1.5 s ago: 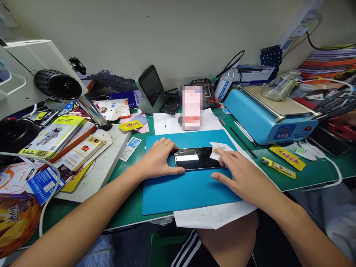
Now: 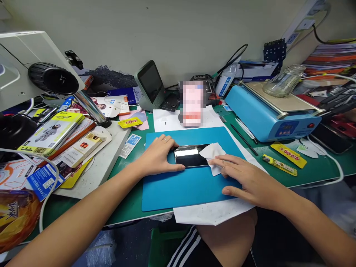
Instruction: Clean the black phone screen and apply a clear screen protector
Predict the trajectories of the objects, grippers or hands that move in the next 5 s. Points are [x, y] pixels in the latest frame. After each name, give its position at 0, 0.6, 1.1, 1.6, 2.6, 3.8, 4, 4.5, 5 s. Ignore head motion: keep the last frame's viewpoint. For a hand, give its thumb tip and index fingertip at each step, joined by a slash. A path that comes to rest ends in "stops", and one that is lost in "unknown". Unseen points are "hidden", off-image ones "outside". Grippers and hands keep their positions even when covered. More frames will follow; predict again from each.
white cleaning wipe: [214, 156] [212, 157] [189, 157] [184, 149] [201, 151] [215, 144] [190, 143] [190, 156] [219, 141]
left hand: [186, 167]/[178, 152] [186, 168]/[179, 151] [187, 177]/[180, 151] [188, 163]/[178, 152] [177, 147]/[178, 152] [179, 144]/[178, 152] [176, 140]/[178, 144] [175, 141]/[178, 144] [186, 160]/[181, 148]
right hand: [221, 191]/[223, 183] [220, 191]/[220, 184] [192, 192]/[190, 181] [176, 189]/[172, 159] [190, 199]/[191, 156] [195, 163]/[203, 140] [168, 168]/[178, 142] [174, 200]/[177, 164] [221, 148]/[222, 148]

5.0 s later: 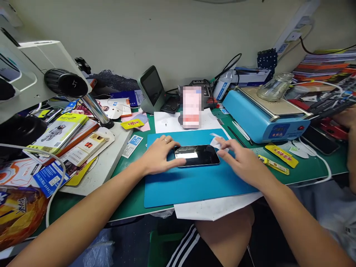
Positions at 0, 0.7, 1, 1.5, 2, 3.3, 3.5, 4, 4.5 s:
white cleaning wipe: [216, 141] [233, 139] stops
left hand: [186, 158]/[181, 148] [185, 168]/[176, 150] [187, 168]/[180, 149] [187, 169]/[180, 149] [187, 170]/[180, 150] [187, 169]/[177, 150] [187, 169]/[178, 150] [186, 166]/[180, 147] [187, 170]/[182, 145]
right hand: [219, 147]/[220, 147] [179, 145]/[176, 149] [179, 145]/[176, 149] [180, 146]/[178, 151] [179, 146]/[178, 151] [173, 164]/[178, 150] [174, 166]/[178, 149] [190, 159]/[179, 146] [188, 157]/[177, 148]

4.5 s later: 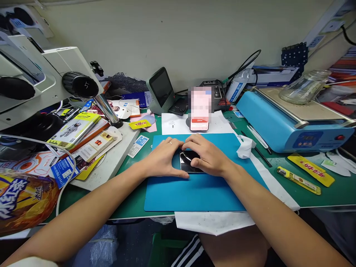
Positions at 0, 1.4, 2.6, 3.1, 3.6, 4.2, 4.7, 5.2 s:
left hand: [190, 177]/[187, 150] [190, 176]/[189, 140] [190, 176]/[189, 141] [190, 175]/[189, 139] [189, 175]/[189, 138] [188, 173]/[191, 141] [189, 171]/[188, 150] [183, 149]/[185, 143]
right hand: [191, 163]/[181, 153] [180, 168]/[180, 153] [178, 171]/[179, 153] [178, 167]/[180, 153] [181, 166]/[181, 153] [215, 147]/[191, 139] [229, 163]/[226, 156] [226, 146]/[221, 149]

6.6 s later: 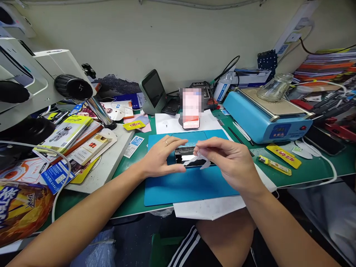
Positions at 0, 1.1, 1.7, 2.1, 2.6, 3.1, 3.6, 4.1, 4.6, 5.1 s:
white cleaning wipe: [204, 159] [187, 151] [183, 159] [179, 157] [185, 157] [188, 162] [189, 159] [189, 160] stops
left hand: [188, 171]/[190, 142] [177, 146]/[180, 148] [176, 151]/[181, 153] [176, 149]/[180, 150] [178, 150]/[182, 150] [175, 147]/[182, 148] [173, 152]/[184, 154] [181, 155]/[192, 148] [182, 155]/[182, 159] [181, 153]/[186, 150]
right hand: [198, 149]/[195, 145] [197, 139]/[195, 136] [190, 163]/[184, 156] [187, 157]/[182, 162] [193, 155]/[186, 152] [194, 162]/[186, 155] [200, 160]/[191, 153] [201, 161]/[190, 155] [201, 160]/[190, 157] [201, 162]/[192, 158]

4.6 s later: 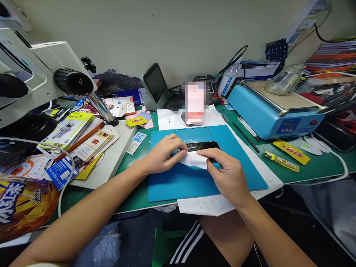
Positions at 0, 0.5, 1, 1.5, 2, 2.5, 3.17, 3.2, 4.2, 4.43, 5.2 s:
white cleaning wipe: [194, 159] [192, 158] [181, 153] [200, 152] [211, 142] [199, 141] [213, 146] [213, 144] [203, 143] [210, 154] [202, 144]
left hand: [186, 151]/[186, 155] [185, 149]/[190, 146] [178, 142]/[185, 136] [182, 145]/[186, 143] [187, 151]/[188, 143] [187, 150]/[188, 143] [191, 157]/[190, 144] [191, 157]/[190, 144] [192, 167]/[193, 144] stops
right hand: [206, 157]/[195, 153] [206, 158]/[197, 154] [174, 187]/[179, 155] [192, 186]/[197, 155] [205, 164]/[210, 142] [193, 162]/[197, 141] [208, 168]/[213, 145] [208, 165]/[213, 143] [198, 164]/[198, 143] [203, 179]/[204, 154] [199, 165]/[198, 145]

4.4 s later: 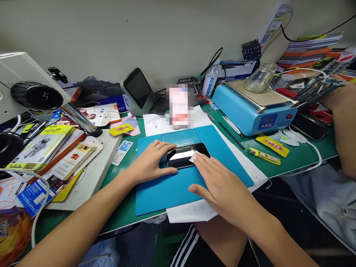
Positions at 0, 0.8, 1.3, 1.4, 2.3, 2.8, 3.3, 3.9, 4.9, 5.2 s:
white cleaning wipe: [194, 156] [186, 148] [200, 157] [198, 148] [203, 154] [195, 146] [179, 152] [180, 165] [167, 148] [163, 166]
left hand: [177, 171]/[178, 147] [178, 170]/[179, 146] [178, 170]/[177, 147] [178, 170]/[178, 147] [179, 170]/[178, 146] [180, 169]/[178, 146] [161, 149]/[171, 138] [164, 150]/[174, 140] [162, 146]/[170, 137] [162, 145]/[170, 138]
right hand: [187, 184]/[190, 156] [183, 170]/[184, 148] [198, 177]/[198, 152] [196, 165]/[196, 144] [198, 178]/[201, 151] [189, 163]/[196, 143] [153, 177]/[163, 147] [176, 196]/[177, 163] [151, 179]/[161, 149] [152, 203]/[159, 166]

